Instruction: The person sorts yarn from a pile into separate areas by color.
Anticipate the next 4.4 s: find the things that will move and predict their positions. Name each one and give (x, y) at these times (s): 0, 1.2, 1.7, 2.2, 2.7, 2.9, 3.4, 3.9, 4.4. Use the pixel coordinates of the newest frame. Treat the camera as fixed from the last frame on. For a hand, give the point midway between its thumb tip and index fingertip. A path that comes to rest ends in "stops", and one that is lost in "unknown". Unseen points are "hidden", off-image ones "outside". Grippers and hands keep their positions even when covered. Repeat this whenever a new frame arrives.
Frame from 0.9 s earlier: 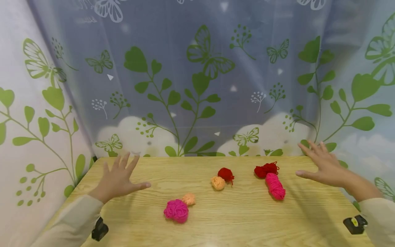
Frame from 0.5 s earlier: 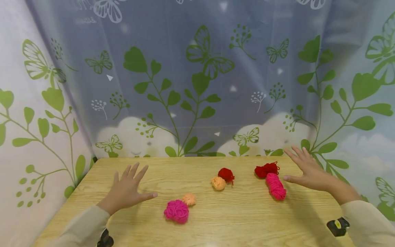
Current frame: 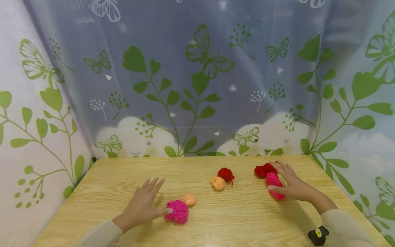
magenta yarn bundle: (177, 211) (177, 211) (178, 212) (178, 213) (179, 212) (179, 211) (202, 204) (230, 211) (237, 219)
left hand: (170, 190) (175, 205) (179, 207) (178, 207) (178, 207) (178, 205) (199, 199) (227, 205) (234, 214)
right hand: (266, 171) (270, 180) stops

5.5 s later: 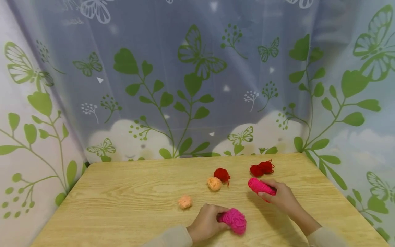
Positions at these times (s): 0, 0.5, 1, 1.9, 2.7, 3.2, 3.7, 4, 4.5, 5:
long hot pink yarn skein: (262, 187) (254, 204) (251, 209) (250, 211) (250, 210) (250, 210) (250, 210) (250, 210) (250, 210) (246, 211)
left hand: (229, 214) (230, 215) (230, 215) (230, 215) (215, 203) (192, 190) (187, 195) stops
right hand: (256, 184) (249, 200) (245, 205) (243, 207) (243, 207) (243, 207) (243, 206) (243, 206) (243, 207) (241, 193)

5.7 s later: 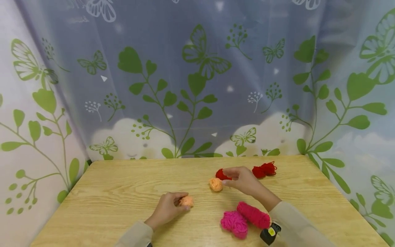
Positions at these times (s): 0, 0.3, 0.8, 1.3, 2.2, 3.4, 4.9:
small peach yarn ball: (186, 202) (187, 202) (187, 202) (187, 201) (184, 199) (156, 191) (156, 192)
larger round peach yarn ball: (216, 185) (216, 185) (215, 184) (215, 186) (215, 186) (215, 186) (200, 180)
left hand: (190, 196) (190, 196) (190, 196) (190, 197) (187, 194) (161, 187) (161, 188)
right hand: (221, 174) (216, 174) (213, 176) (213, 180) (214, 181) (213, 181) (199, 176)

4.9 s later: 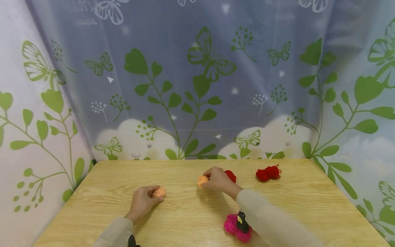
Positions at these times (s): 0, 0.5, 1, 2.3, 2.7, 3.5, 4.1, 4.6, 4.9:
larger round peach yarn ball: (203, 182) (183, 182) (172, 187) (170, 190) stops
right hand: (202, 178) (183, 180) (173, 184) (171, 185) (177, 175) (220, 155) (252, 155) (262, 161) (263, 167)

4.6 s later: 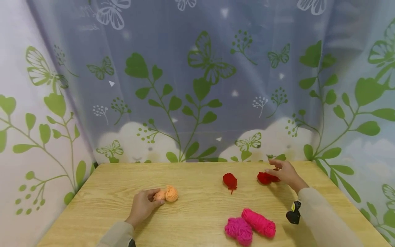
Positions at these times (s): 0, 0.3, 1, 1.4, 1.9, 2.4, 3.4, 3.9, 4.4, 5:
long dark red yarn skein: (268, 178) (268, 177) (268, 175) (268, 175) (268, 175) (268, 175) (268, 175) (267, 175) (267, 174) (260, 173)
left hand: (165, 191) (165, 191) (165, 191) (167, 187) (183, 175) (209, 171) (227, 174) stops
right hand: (263, 163) (264, 170) (266, 172) (266, 172) (266, 172) (266, 172) (266, 172) (266, 172) (266, 172) (260, 171)

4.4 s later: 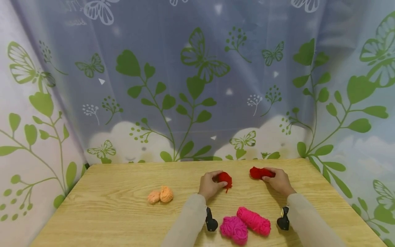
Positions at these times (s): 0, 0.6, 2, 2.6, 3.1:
long dark red yarn skein: (262, 173) (255, 171) (237, 177) stops
right hand: (261, 170) (255, 169) (237, 178) (237, 177) (239, 176)

